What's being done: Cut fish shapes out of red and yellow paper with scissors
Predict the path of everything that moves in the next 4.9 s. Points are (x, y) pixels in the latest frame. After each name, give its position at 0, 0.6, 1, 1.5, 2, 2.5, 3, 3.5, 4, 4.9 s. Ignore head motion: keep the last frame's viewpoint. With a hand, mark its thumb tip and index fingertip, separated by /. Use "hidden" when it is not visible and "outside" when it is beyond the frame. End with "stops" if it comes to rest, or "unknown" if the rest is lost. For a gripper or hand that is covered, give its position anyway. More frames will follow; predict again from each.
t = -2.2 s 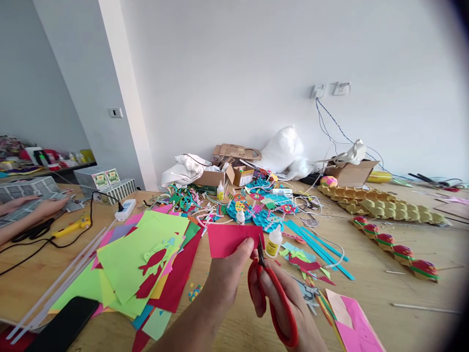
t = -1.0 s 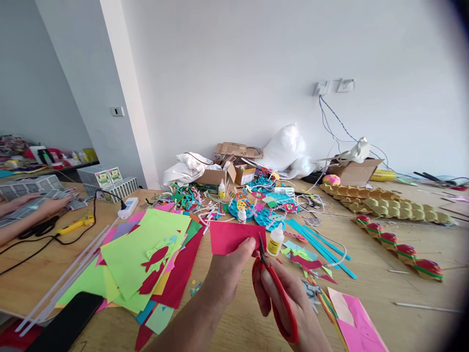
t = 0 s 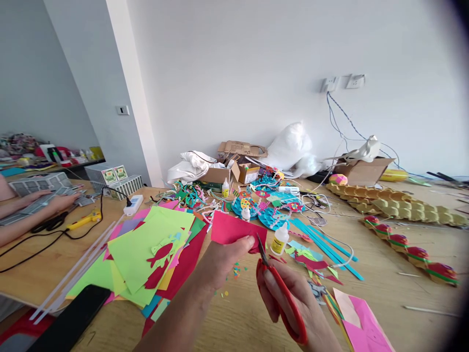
left hand: (252, 234)/(251, 242) (249, 236)/(251, 242) (248, 238)/(250, 242) (246, 234)/(243, 244) (249, 239)/(251, 244) (248, 241)/(240, 248) (246, 239)/(241, 245) (246, 242)/(244, 244) (244, 240)/(241, 244) (243, 241)/(239, 240)
right hand: (260, 268)/(262, 293) (257, 268)/(263, 296) (255, 269)/(261, 296) (254, 269)/(261, 295) (256, 270)/(262, 296) (252, 270)/(261, 296) (252, 272)/(261, 296) (250, 272)/(262, 298) stops

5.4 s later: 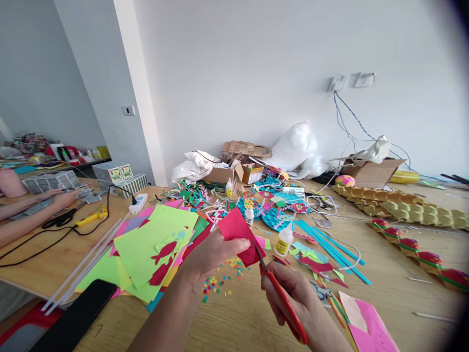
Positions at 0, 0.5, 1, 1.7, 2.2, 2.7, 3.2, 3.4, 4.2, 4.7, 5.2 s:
red paper piece: (240, 231) (240, 230) (241, 230) (249, 235) (250, 236) (250, 236) (250, 236) (250, 236) (245, 235) stops
left hand: (248, 241)/(242, 243) (248, 240)/(242, 241) (250, 230)/(244, 238) (258, 236)/(255, 244) (258, 238)/(255, 246) (258, 237)/(256, 245) (259, 237)/(256, 245) (260, 236)/(256, 243) (256, 238)/(256, 244) (256, 241)/(258, 245) (258, 243)/(258, 248)
right hand: (253, 276)/(268, 298) (254, 275)/(267, 297) (259, 268)/(264, 295) (264, 265)/(264, 292) (264, 267)/(264, 291) (263, 265)/(264, 292) (263, 264)/(265, 292) (263, 265)/(264, 292) (261, 267)/(266, 295) stops

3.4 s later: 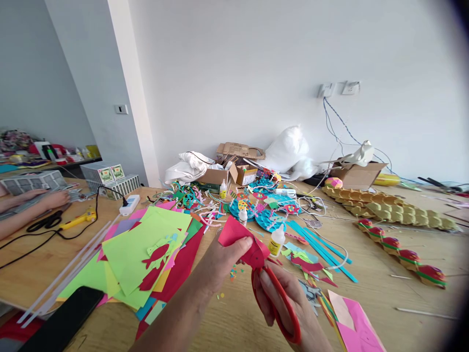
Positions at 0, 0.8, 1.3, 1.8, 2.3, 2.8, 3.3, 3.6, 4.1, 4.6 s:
red-handled scissors: (272, 292) (272, 293) (273, 293) (272, 292) (272, 293) (271, 293) (272, 293) (273, 293) (274, 283) (302, 277)
red paper piece: (243, 238) (238, 237) (239, 238) (238, 238) (235, 239) (235, 240) (233, 242) (232, 244) (243, 228) (257, 224)
left hand: (252, 237)/(248, 245) (248, 239)/(248, 245) (249, 242)/(250, 247) (250, 244)/(250, 249) (246, 245)/(241, 249) (246, 248)/(244, 252) (243, 250)/(240, 250) (242, 252)/(239, 253) (251, 236)/(251, 236) (244, 231)/(239, 233)
right hand: (254, 266)/(256, 294) (253, 269)/(258, 296) (252, 272)/(255, 294) (253, 270)/(255, 295) (252, 272)/(254, 296) (249, 274)/(255, 298) (249, 275)/(261, 300) (248, 278)/(264, 301) (256, 262)/(264, 291) (284, 260)/(282, 283)

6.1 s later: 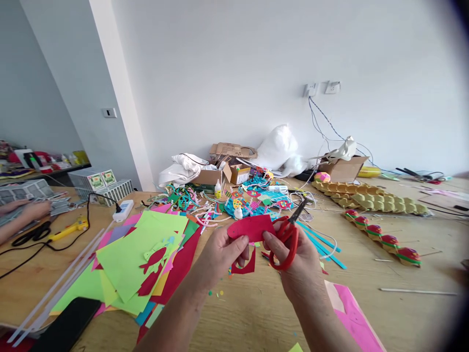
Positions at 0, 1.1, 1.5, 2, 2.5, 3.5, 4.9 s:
red-handled scissors: (286, 238) (257, 285) (255, 288) (256, 281) (257, 279) (253, 279) (260, 275)
red paper piece: (251, 229) (234, 215) (236, 214) (242, 217) (244, 218) (241, 219) (247, 222)
left hand: (252, 236)/(249, 250) (235, 223)/(242, 221) (236, 222)/(241, 216) (242, 225)/(248, 220) (246, 228)/(249, 228) (240, 227)/(245, 226) (247, 234)/(249, 244)
right hand: (264, 230)/(272, 232) (243, 263)/(245, 300) (242, 268)/(243, 298) (244, 262)/(242, 286) (243, 260)/(247, 287) (241, 261)/(245, 287) (248, 259)/(246, 283)

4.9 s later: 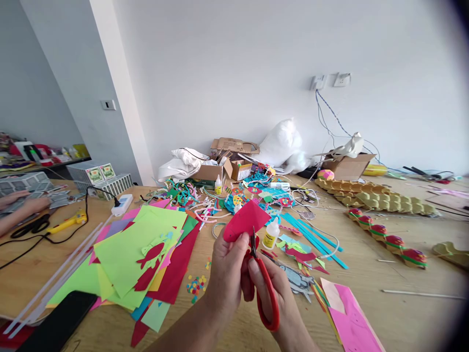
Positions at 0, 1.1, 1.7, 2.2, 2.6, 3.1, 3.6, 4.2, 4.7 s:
red-handled scissors: (259, 277) (260, 275) (262, 275) (267, 280) stops
red paper piece: (247, 220) (247, 220) (247, 220) (250, 221) (251, 224) (253, 227) (253, 226) (254, 228) (255, 231)
left hand: (247, 232)/(249, 243) (249, 232)/(249, 242) (249, 231)/(253, 231) (247, 229)/(253, 222) (245, 228)/(250, 223) (241, 226)/(247, 232) (243, 226)/(252, 222) (244, 226)/(251, 228) (238, 222)/(243, 238)
right hand: (246, 259)/(244, 283) (247, 258)/(246, 281) (248, 257)/(250, 281) (246, 259)/(255, 285) (246, 261)/(258, 286) (248, 261)/(255, 287) (250, 260)/(259, 288) stops

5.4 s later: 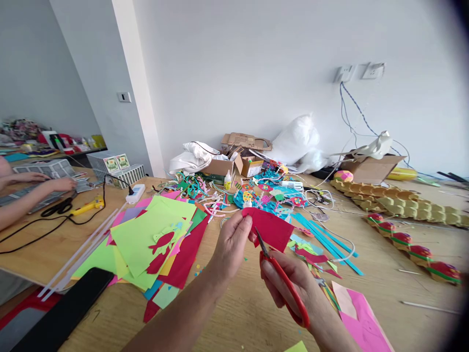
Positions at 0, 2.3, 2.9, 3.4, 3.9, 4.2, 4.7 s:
red-handled scissors: (279, 277) (262, 347) outside outside outside outside hidden
red paper piece: (268, 228) (213, 195) (228, 186) (219, 189) (225, 193) (245, 204) (245, 205)
small red paper scrap: hidden (209, 268) (209, 268) (213, 261) (216, 253) (303, 252) (308, 251)
left hand: (251, 216)/(254, 234) (207, 193)/(198, 183) (218, 191)/(207, 183) (212, 195)/(206, 189) (220, 198)/(212, 195) (241, 211)/(234, 208) (242, 211)/(236, 208)
right hand: (255, 260)/(265, 283) outside (228, 301)/(221, 302) unknown

